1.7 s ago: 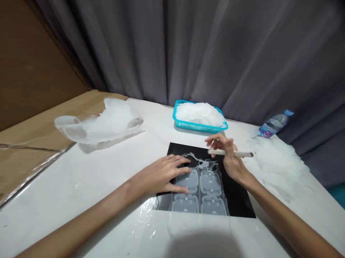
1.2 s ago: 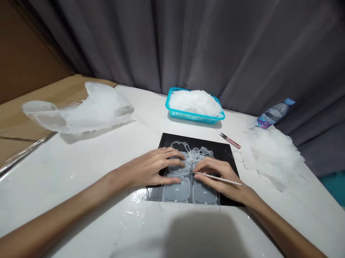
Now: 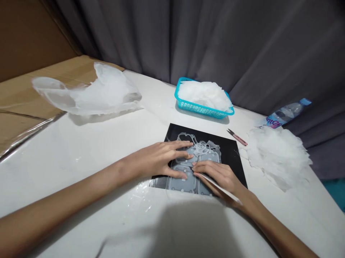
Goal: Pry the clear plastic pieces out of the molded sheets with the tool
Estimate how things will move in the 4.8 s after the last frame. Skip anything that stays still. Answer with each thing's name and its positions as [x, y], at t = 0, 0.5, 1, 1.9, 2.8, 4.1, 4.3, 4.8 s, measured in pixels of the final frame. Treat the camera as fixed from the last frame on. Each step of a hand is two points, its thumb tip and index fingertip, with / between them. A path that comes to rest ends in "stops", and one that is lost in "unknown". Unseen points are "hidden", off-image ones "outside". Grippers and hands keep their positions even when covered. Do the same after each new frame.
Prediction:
white flat prying tool: [219, 187] [213, 198] [239, 157] [215, 185] [216, 177] [222, 172] [223, 178] [211, 173]
clear molded plastic sheet: [193, 172] [190, 177] [199, 171] [196, 178] [199, 180] [207, 182] stops
clear square plastic piece: [185, 158] [186, 160] [211, 140] [196, 159] [200, 162] [200, 172] [200, 174] [200, 182]
left hand: [184, 179]/[193, 157] [186, 178]/[197, 151] [197, 167]/[194, 150] [200, 156]/[195, 164] [210, 166]/[199, 176] [206, 166]/[200, 172] [207, 166]/[201, 173] [208, 174]/[197, 177]
right hand: [198, 176]/[193, 175] [190, 172]/[182, 163] [220, 140]/[212, 139] [207, 161]/[199, 147] [207, 157]/[200, 151] [206, 165]/[204, 166] [206, 167]/[205, 168] [206, 158]/[204, 161]

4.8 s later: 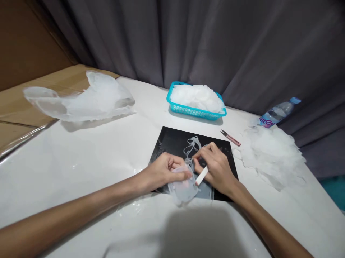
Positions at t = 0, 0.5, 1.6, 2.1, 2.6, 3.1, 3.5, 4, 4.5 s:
white flat prying tool: [202, 176] [214, 176] [205, 186] [218, 175] [217, 191] [221, 190] [226, 188] [219, 191] [212, 176]
clear molded plastic sheet: [199, 187] [201, 184] [194, 164] [199, 178] [195, 179] [200, 161] [202, 160] [202, 162] [195, 174]
clear square plastic piece: [183, 186] [178, 186] hidden [185, 190] [184, 178] [185, 177] [182, 181] [179, 189] [179, 167]
left hand: [197, 177]/[187, 181] [194, 183]/[182, 182] [194, 193]/[195, 198] [190, 185]/[186, 187] [189, 180]/[189, 181] [190, 177]/[195, 176] [195, 179]/[191, 181] [194, 188]/[190, 191] [189, 160]/[184, 165]
right hand: [197, 161]/[195, 165] [196, 169]/[191, 166] [193, 194]/[200, 189] [202, 160]/[194, 150] [196, 177]/[194, 176] [198, 176]/[197, 174] [198, 177]/[196, 182] [194, 184]/[195, 193] [204, 160]/[203, 164]

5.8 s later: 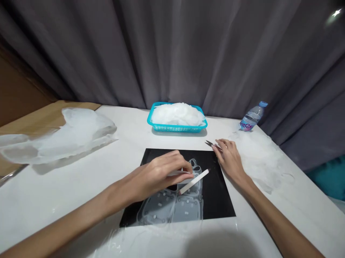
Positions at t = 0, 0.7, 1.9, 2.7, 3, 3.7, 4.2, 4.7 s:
pink thread snips: [213, 145] [205, 164] [205, 173] [203, 173] [203, 172] [207, 169] [202, 174] [200, 176]
clear square plastic piece: [181, 174] [186, 178] [193, 172] hidden hidden [185, 174] [179, 184] hidden
left hand: [189, 176]/[191, 175] [186, 176]/[194, 173] [184, 181]/[197, 181] [187, 180]/[196, 183] [185, 179]/[195, 181] [183, 177]/[188, 174] [184, 177]/[187, 174] [182, 177]/[186, 178]
right hand: [214, 147]/[213, 143] [208, 165]/[203, 165] [209, 176]/[197, 166] [209, 178]/[196, 167] [210, 176]/[197, 166] [212, 173]/[200, 165] [208, 175]/[196, 169] [207, 178]/[195, 174]

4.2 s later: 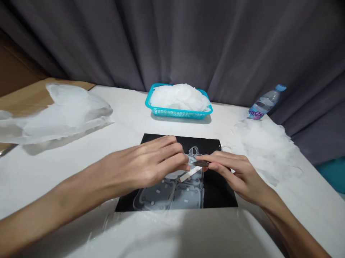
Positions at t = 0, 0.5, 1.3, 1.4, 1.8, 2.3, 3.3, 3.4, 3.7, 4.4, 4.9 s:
pink thread snips: [203, 164] [200, 166] [199, 166] [198, 166] [199, 166] [199, 167] [216, 138] [215, 138] [214, 139] [211, 141] [220, 144]
clear square plastic piece: [176, 173] hidden hidden hidden hidden hidden [176, 172] [176, 172] [176, 173] [174, 168] [178, 163]
left hand: [182, 166]/[185, 163] [180, 166]/[184, 168] [181, 166]/[183, 170] [181, 166]/[182, 170] [182, 166]/[183, 172] [182, 166]/[182, 171] [182, 167]/[191, 161] [183, 167]/[191, 160] [184, 167]/[191, 161] [188, 166]/[181, 153] [184, 169]/[183, 162]
right hand: [210, 165]/[196, 158] [208, 168]/[194, 164] [205, 168]/[193, 165] [205, 168]/[194, 165] [206, 169]/[194, 165] [206, 168]/[194, 168] [214, 139]/[211, 137] [214, 139]/[211, 137] [212, 141]/[210, 137] [210, 143]/[211, 138] [195, 173]/[189, 169]

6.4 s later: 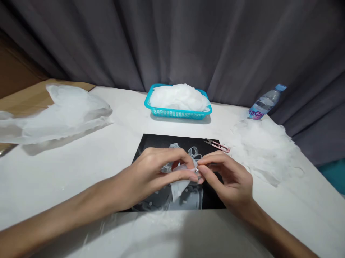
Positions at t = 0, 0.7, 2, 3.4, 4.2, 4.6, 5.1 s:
white flat prying tool: hidden hidden hidden [196, 165] [191, 184] [197, 180] [228, 170]
clear molded plastic sheet: [170, 196] [170, 196] [170, 196] [171, 186] [165, 182] [166, 184] [169, 180]
clear square plastic piece: [182, 182] [191, 180] [193, 186] hidden hidden hidden hidden
left hand: [196, 176]/[196, 177] [197, 171]/[193, 162] [197, 163]/[194, 167] [181, 186]/[182, 154] [179, 139]/[175, 140] [179, 194]/[190, 168] [182, 187]/[192, 162]
right hand: [202, 170]/[198, 165] [205, 166]/[201, 165] [206, 164]/[204, 168] [206, 163]/[203, 164] [190, 199]/[187, 183] [195, 182]/[195, 179] [205, 161]/[195, 166]

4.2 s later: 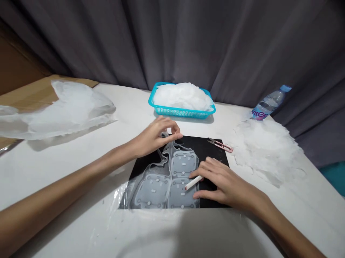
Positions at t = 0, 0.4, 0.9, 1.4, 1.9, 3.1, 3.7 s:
white flat prying tool: [195, 182] [201, 179] [233, 169] [222, 183] [218, 183] [224, 184] [224, 198]
left hand: [184, 137]/[179, 138] [184, 191]/[194, 166] [186, 185]/[196, 160] [187, 183]/[194, 163] [189, 185]/[194, 165] [189, 185]/[196, 163] [191, 185]/[193, 148]
right hand: [194, 196]/[190, 181] [200, 181]/[199, 177] [210, 160]/[200, 165] [199, 176]/[194, 176] [196, 178]/[191, 179] [201, 178]/[195, 179] [199, 167]/[188, 161]

